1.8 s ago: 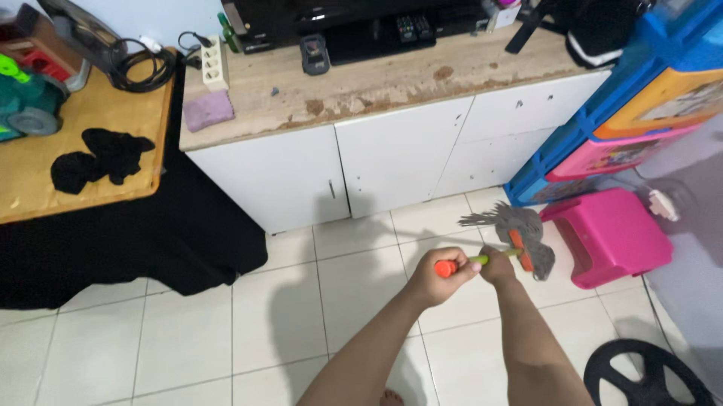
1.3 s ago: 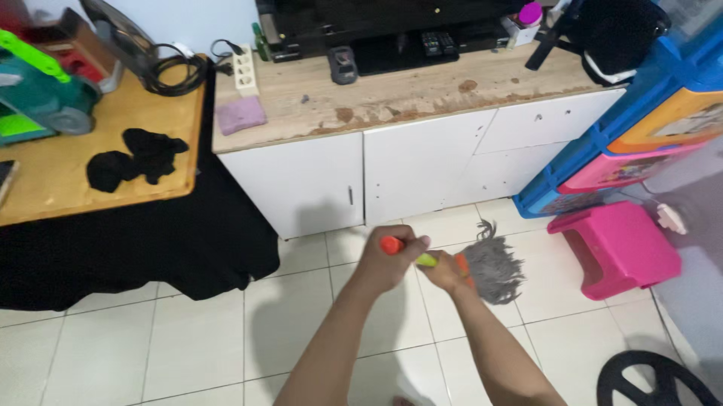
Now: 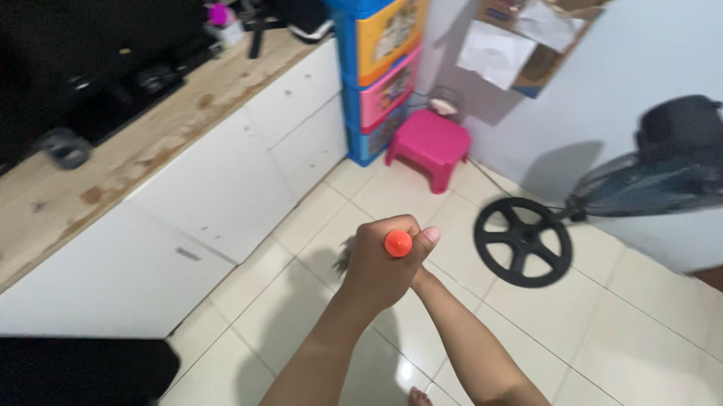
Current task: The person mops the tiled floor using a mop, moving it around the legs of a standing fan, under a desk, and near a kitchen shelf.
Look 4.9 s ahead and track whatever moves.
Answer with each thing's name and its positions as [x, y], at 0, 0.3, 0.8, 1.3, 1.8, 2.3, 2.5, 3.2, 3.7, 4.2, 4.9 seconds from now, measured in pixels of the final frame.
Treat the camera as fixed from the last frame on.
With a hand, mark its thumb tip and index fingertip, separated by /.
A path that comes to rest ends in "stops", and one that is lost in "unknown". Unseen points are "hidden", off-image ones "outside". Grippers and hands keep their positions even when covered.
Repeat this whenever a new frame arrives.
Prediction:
string mop with green handle: [393, 250] [469, 233] [514, 229] [619, 273] [662, 359] [693, 305] [707, 315] [709, 308] [675, 270] [638, 248] [593, 226]
black standing fan: [627, 197] [627, 197] [627, 197] [627, 197] [645, 217] [666, 250] [654, 248] [575, 209] [495, 179] [504, 150] [504, 150]
left hand: [434, 232]/[405, 258] [509, 204]/[484, 224] [535, 159]/[524, 161] [532, 175]/[529, 177] [562, 204]/[567, 202] [582, 224]/[596, 215] [579, 225]/[586, 217] [514, 211]/[523, 203] [468, 179]/[471, 170] [408, 145]/[409, 149] [710, 148]/[683, 157]
right hand: [375, 238]/[369, 246] [435, 232]/[438, 224] [502, 241]/[502, 240] [609, 259]/[604, 268] outside outside outside outside [701, 248]/[684, 258] [611, 241]/[606, 247] [546, 243]/[543, 246]

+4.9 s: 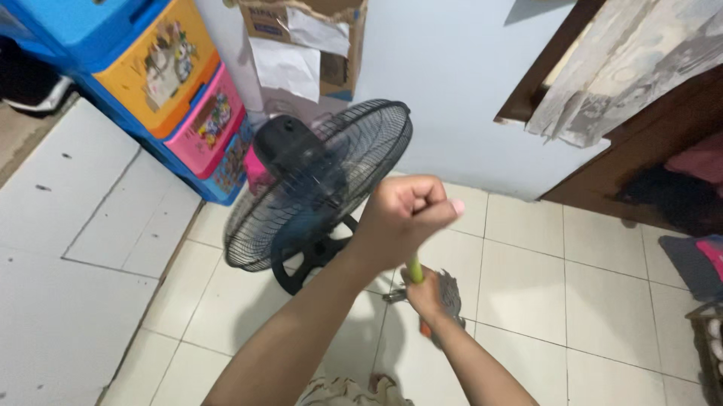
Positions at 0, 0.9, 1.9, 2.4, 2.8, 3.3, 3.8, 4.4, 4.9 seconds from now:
string mop with green handle: [417, 273] [433, 230] [433, 256] [352, 344] outside outside outside outside outside
left hand: [456, 214]/[435, 230] [484, 241]/[471, 256] [447, 270]/[437, 294] [317, 354]/[303, 379] outside outside outside outside outside
right hand: [404, 272]/[404, 274] [409, 229]/[413, 227] [421, 235]/[418, 247] [352, 327]/[354, 318] [234, 372]/[238, 359] [189, 387]/[201, 384] outside outside outside

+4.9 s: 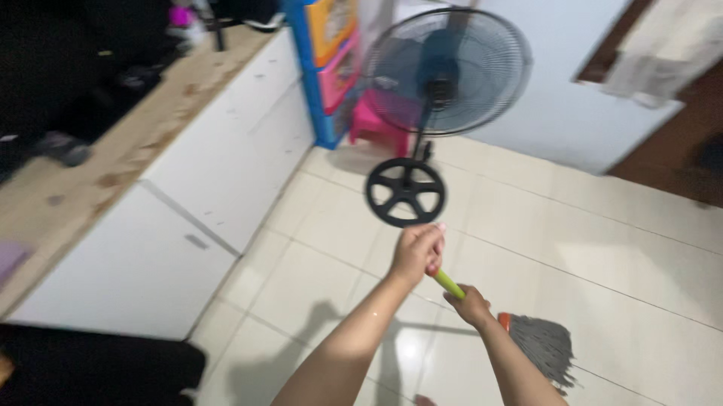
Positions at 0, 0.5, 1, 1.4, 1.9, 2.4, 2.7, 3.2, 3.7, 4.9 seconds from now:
string mop with green handle: [456, 291] [235, 265] [242, 306] [435, 357] outside outside [381, 370] [149, 382] outside outside
left hand: [440, 226]/[436, 250] [182, 255]/[164, 249] [304, 251]/[292, 242] [504, 341]/[491, 333] outside outside [383, 375]/[362, 375] [87, 363]/[70, 385] [186, 351]/[170, 376] outside
right hand: [444, 295]/[449, 291] [229, 265]/[233, 260] [269, 282]/[270, 272] [423, 329]/[422, 318] outside [509, 396]/[514, 398] [381, 343]/[386, 336] [164, 339]/[168, 327] [232, 369]/[235, 344] outside

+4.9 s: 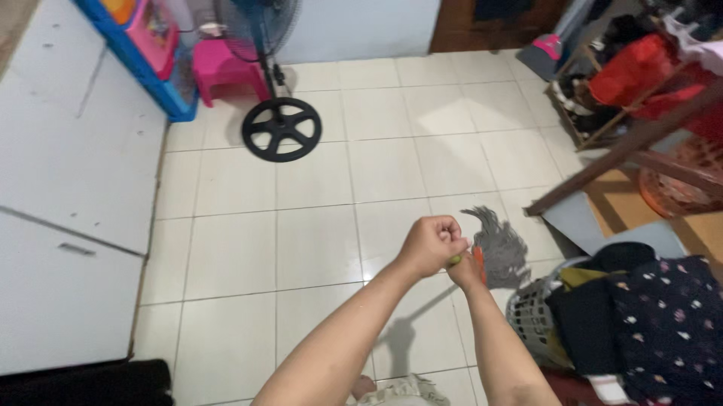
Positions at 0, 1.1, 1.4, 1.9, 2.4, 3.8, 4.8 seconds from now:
string mop with green handle: [459, 258] outside outside [287, 325] [460, 304] outside [477, 377]
left hand: [467, 240]/[456, 246] outside outside [286, 335]/[295, 333] [461, 336]/[470, 334] outside outside
right hand: [442, 255]/[447, 253] outside [62, 404]/[68, 394] [286, 310]/[294, 295] [443, 285]/[447, 284] outside [453, 345]/[462, 336]

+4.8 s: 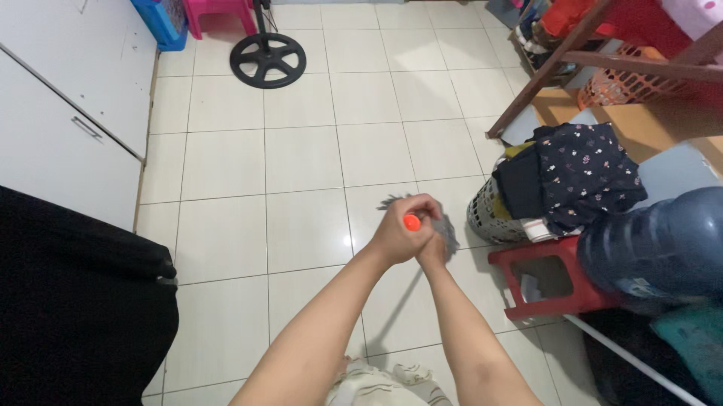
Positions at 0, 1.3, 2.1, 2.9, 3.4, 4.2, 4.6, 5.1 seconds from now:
string mop with green handle: [423, 228] [57, 381] [281, 270] [465, 315] [460, 287] [446, 283] [419, 243] [388, 248]
left hand: [426, 221]/[436, 219] outside [236, 302]/[256, 296] [481, 323]/[486, 325] [453, 317]/[461, 318] [399, 311]/[402, 304] [367, 241]/[370, 238] [295, 263]/[297, 259]
right hand: [411, 230]/[419, 227] [58, 389]/[51, 361] [287, 256]/[290, 251] [448, 293]/[446, 295] [438, 276]/[445, 279] [448, 269]/[449, 275] [420, 239]/[423, 245] [391, 240]/[392, 247]

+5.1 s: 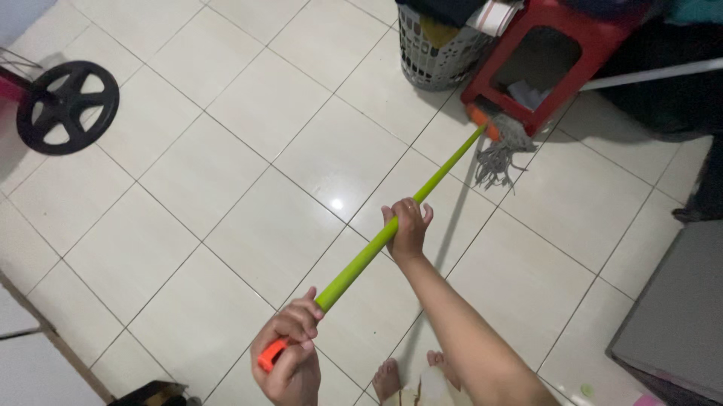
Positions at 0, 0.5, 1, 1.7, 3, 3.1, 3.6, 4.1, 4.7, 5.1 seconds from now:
string mop with green handle: [390, 229] [516, 233] [628, 151] [626, 105] [606, 91] [603, 78] [583, 90] [634, 68] outside outside
left hand: [303, 350]/[301, 344] outside outside outside [690, 124]/[672, 116] [673, 103]/[656, 97] [635, 130]/[626, 121] [722, 91]/[705, 86] outside unknown
right hand: [383, 211]/[390, 217] [476, 189]/[482, 210] [570, 114]/[571, 122] [559, 97]/[562, 103] [556, 90]/[561, 98] [556, 81]/[565, 85] [541, 86]/[547, 94] [570, 79]/[581, 90] [696, 41]/[700, 73] outside

